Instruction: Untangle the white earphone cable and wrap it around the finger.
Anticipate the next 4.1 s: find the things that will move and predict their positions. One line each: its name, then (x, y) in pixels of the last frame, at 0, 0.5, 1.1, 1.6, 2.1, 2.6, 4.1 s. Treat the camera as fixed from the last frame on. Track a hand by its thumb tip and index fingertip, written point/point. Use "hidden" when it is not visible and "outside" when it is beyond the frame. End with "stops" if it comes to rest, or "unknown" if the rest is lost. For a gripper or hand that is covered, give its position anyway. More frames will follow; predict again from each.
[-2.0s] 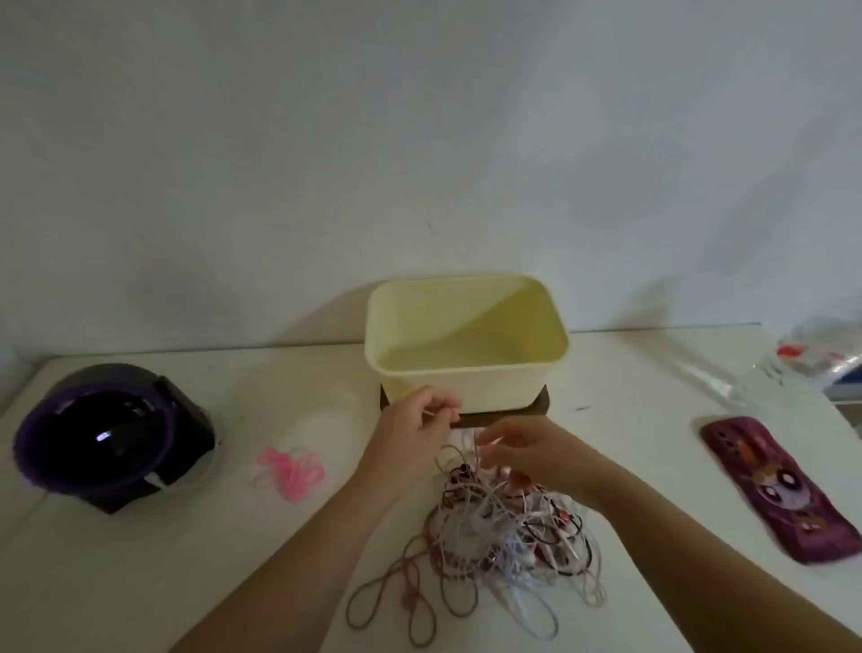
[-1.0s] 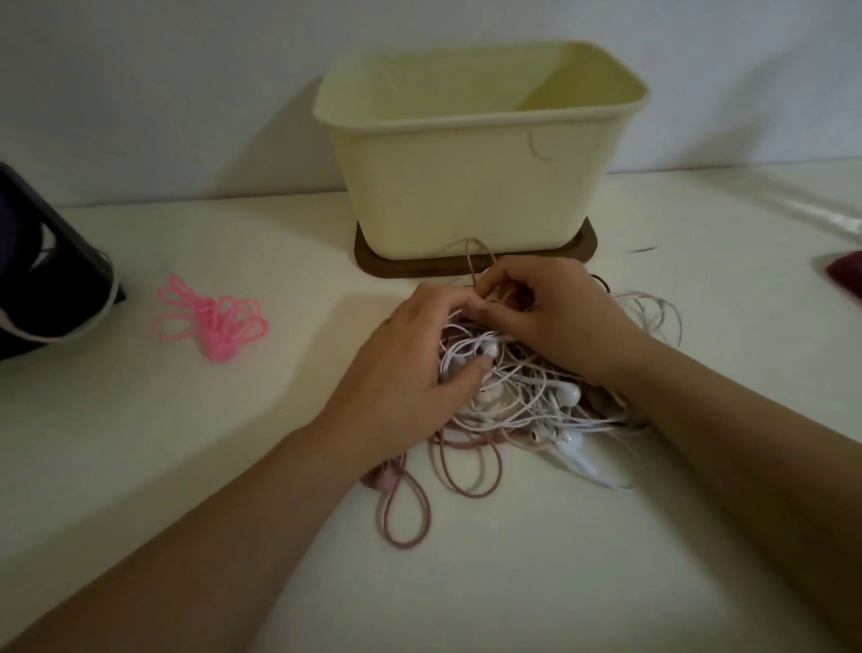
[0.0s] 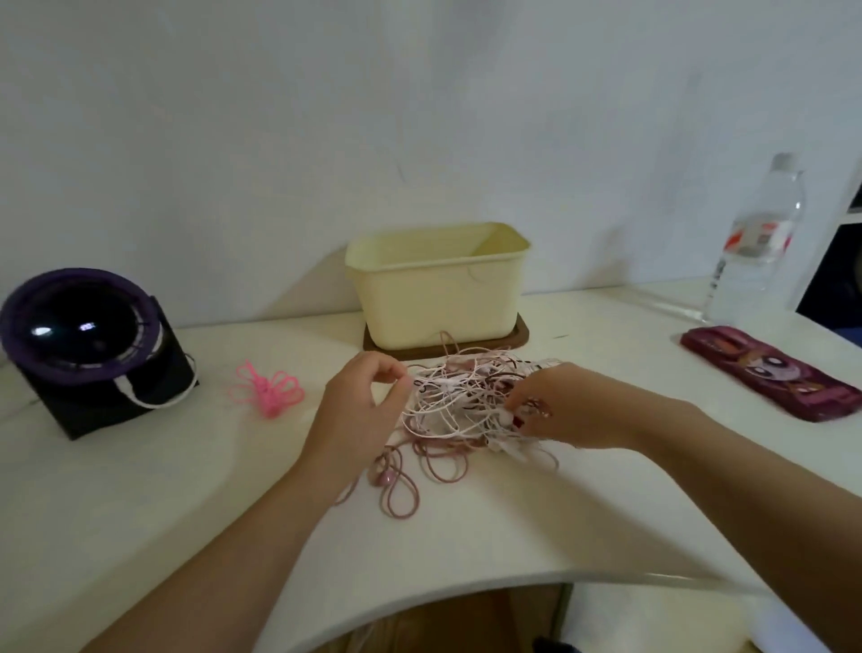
white earphone cable: hidden (416, 319) (428, 104) outside (489, 99) (447, 78) (481, 177)
tangled pile of earphones: (465, 407) (472, 393) (499, 288) (499, 288) (499, 288) (499, 288) (492, 386)
left hand: (409, 377)/(411, 378) (404, 288)/(411, 296) (335, 59)/(345, 69) outside (412, 163)/(395, 155) (406, 124)/(421, 161) (500, 329)/(494, 322)
right hand: (513, 420)/(504, 412) (421, 343)/(428, 339) (484, 108)/(494, 124) (516, 2)/(530, 23) (568, 26)/(526, 65) (500, 14)/(476, 41) (480, 83)/(468, 150)

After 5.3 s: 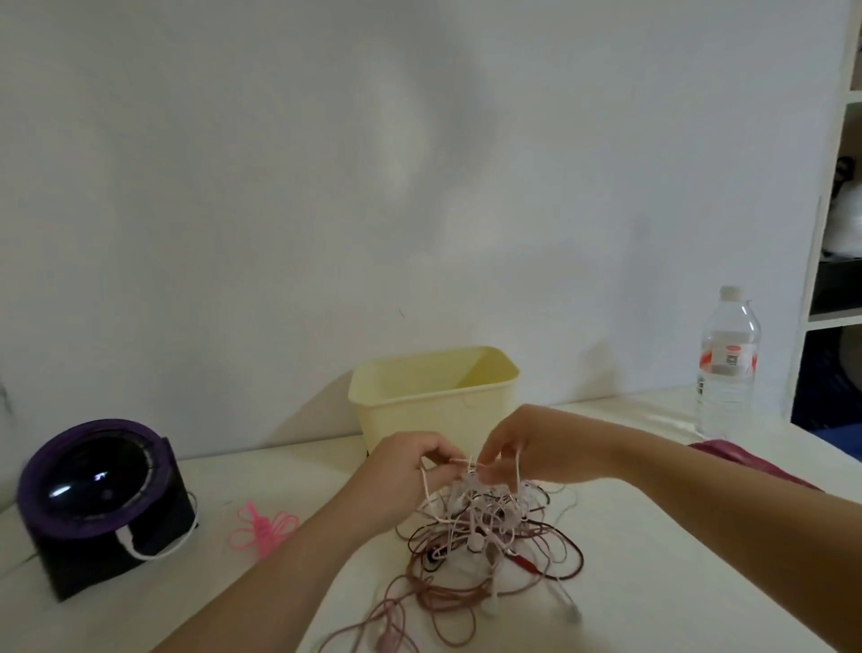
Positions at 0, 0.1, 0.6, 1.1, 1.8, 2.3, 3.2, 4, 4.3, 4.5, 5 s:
white earphone cable: (505, 469) (492, 458) (521, 442) (541, 419) (500, 375) (518, 349) (399, 334) (520, 232) (523, 244) (518, 272) (480, 282)
left hand: (468, 463)/(472, 461) (469, 465)/(472, 461) (437, 439)/(457, 442) (454, 435)/(466, 431) (431, 417)/(441, 415) (415, 384)/(432, 384) (346, 166)/(393, 221) (405, 313)/(389, 352) (457, 295)/(452, 322) (480, 307)/(466, 298) (389, 282)/(411, 305)
right hand: (475, 475)/(479, 479) (461, 458)/(469, 470) (473, 393)/(464, 427) (489, 369)/(474, 395) (488, 361)/(462, 383) (522, 320)/(535, 332) (454, 427)/(466, 448) (530, 187)/(526, 211) (503, 176)/(490, 186) (462, 193)/(449, 217) (444, 176)/(425, 201)

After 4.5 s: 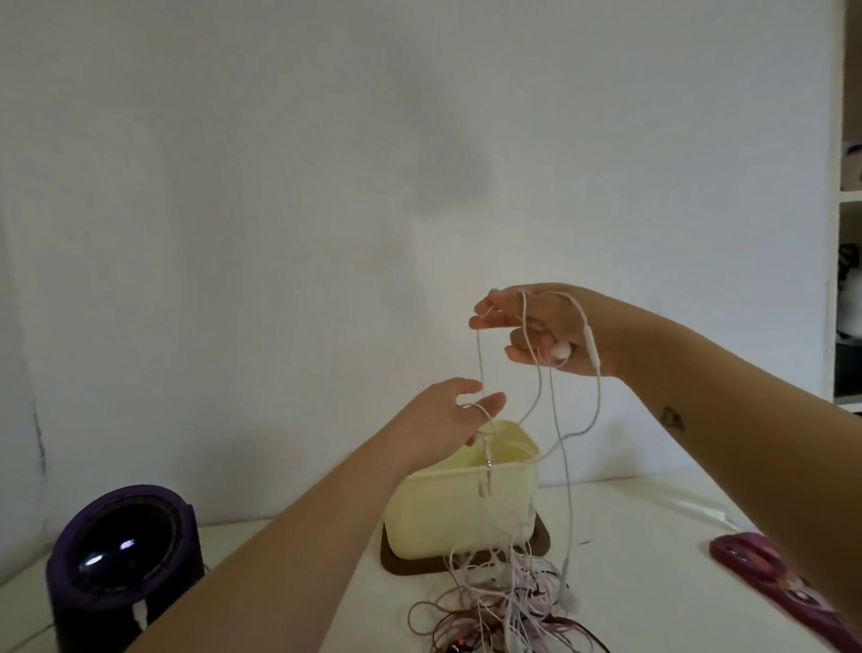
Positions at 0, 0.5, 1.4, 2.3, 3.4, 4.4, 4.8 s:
white earphone cable: (539, 364) (504, 373) (290, 606) (238, 618) (283, 578) (296, 493) (275, 540)
left hand: (503, 394)/(489, 382) (419, 367)/(439, 388) (164, 619)/(226, 585) outside/(213, 608) (303, 624)/(314, 611) (297, 478)/(330, 500) (271, 450)/(293, 477)
right hand: (488, 295)/(476, 314) (474, 285)/(457, 304) (285, 544)/(251, 551) (255, 463)/(263, 475) (277, 534)/(275, 569) (288, 406)/(267, 428) (381, 468)/(375, 488)

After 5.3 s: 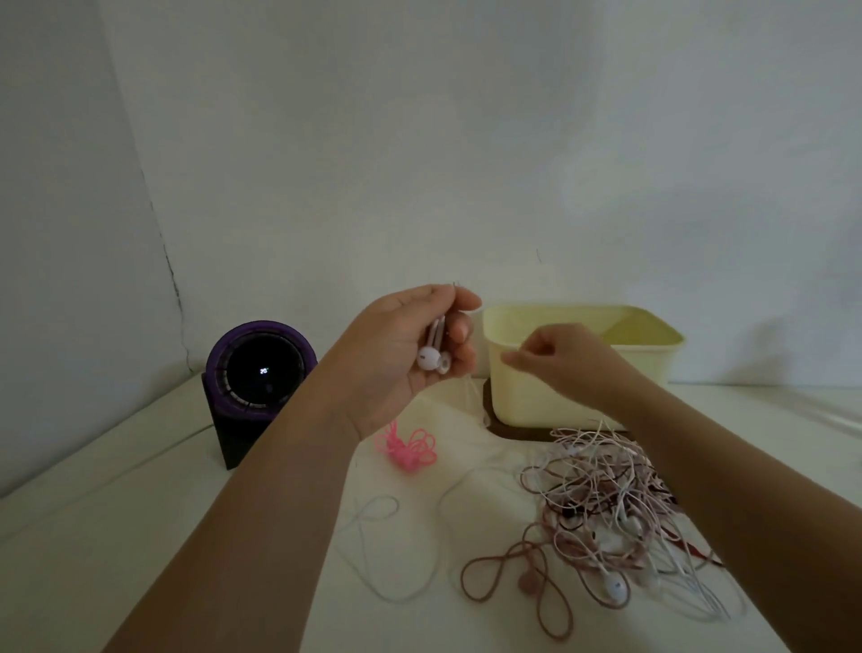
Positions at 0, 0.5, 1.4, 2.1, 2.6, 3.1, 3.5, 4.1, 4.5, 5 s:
white earphone cable: (435, 347) (452, 332) (474, 365) (506, 370) (451, 336) (495, 365) (483, 341) (478, 339) (506, 360) (456, 322)
left hand: (453, 284)/(479, 307) (456, 278)/(475, 280) (464, 330)/(490, 327) (506, 332)/(549, 347) (441, 299)/(470, 289) (500, 334)/(535, 351) (484, 295)/(521, 301) (473, 310)/(507, 317) (500, 326)/(544, 344) (437, 289)/(478, 273)
right hand: (499, 352)/(521, 369) (467, 298)/(454, 336) (502, 342)/(506, 365) (506, 313)/(514, 330) (469, 378)/(472, 400) (508, 298)/(514, 335) (485, 323)/(488, 355) (508, 312)/(501, 342) (515, 286)/(512, 319) (472, 348)/(466, 374)

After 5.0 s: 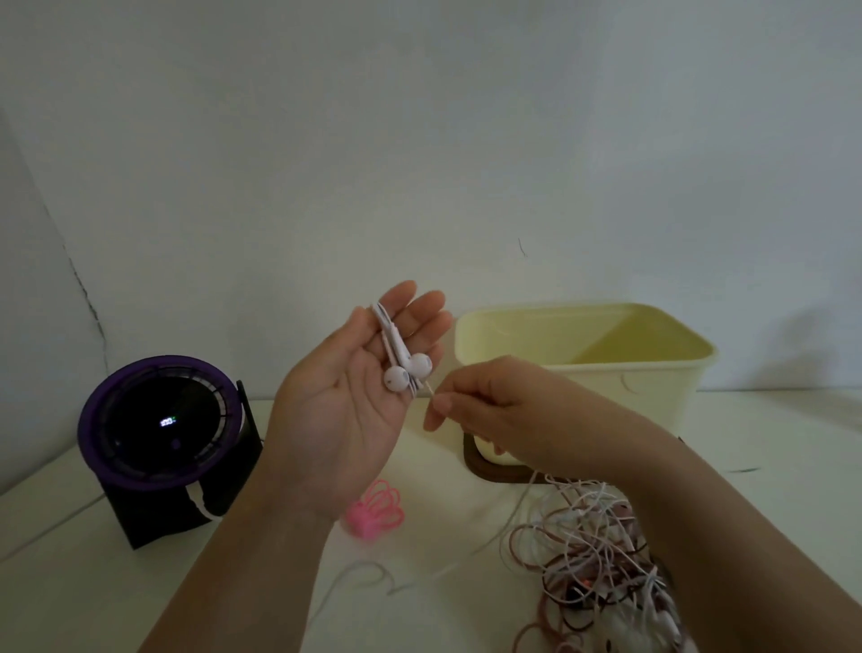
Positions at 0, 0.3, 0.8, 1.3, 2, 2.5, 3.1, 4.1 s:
white earphone cable: (400, 357) (407, 364) (459, 413) (423, 374) (429, 380) (454, 429) (396, 357) (409, 365)
left hand: (366, 313)/(427, 284) (378, 321)/(427, 303) (448, 362)/(512, 382) (431, 307)/(477, 317) (430, 363)/(465, 346) (450, 370)/(510, 406) (373, 313)/(422, 299) (385, 324)/(444, 315)
right hand: (428, 391)/(421, 429) (425, 425)/(422, 451) (480, 311)/(471, 350) (461, 366)/(475, 412) (441, 384)/(452, 417) (451, 372)/(487, 398) (419, 406)/(412, 443) (436, 370)/(454, 415)

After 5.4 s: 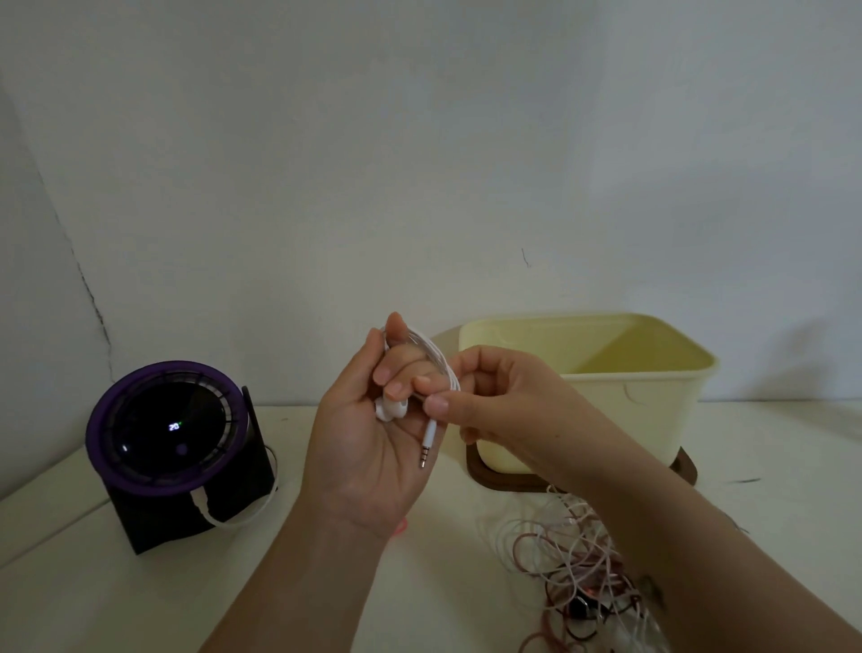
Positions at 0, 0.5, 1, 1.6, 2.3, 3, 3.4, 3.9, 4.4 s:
white earphone cable: (424, 381) (427, 378) (422, 376) (446, 377) (455, 397) (448, 418) (456, 417) (469, 392) (349, 406)
left hand: (381, 327)/(405, 319) (380, 313)/(407, 338) (397, 308)/(426, 358) (432, 348)/(468, 376) (449, 362)/(470, 423) (474, 440)/(493, 417) (481, 437)/(446, 343) (461, 406)/(449, 426) (351, 417)/(350, 454)
right hand: (416, 422)/(437, 396) (428, 425)/(446, 400) (413, 435)/(451, 418) (424, 412)/(454, 414) (434, 416)/(446, 428) (421, 428)/(416, 431) (427, 412)/(437, 431) (443, 397)/(455, 413) (410, 447)/(406, 449)

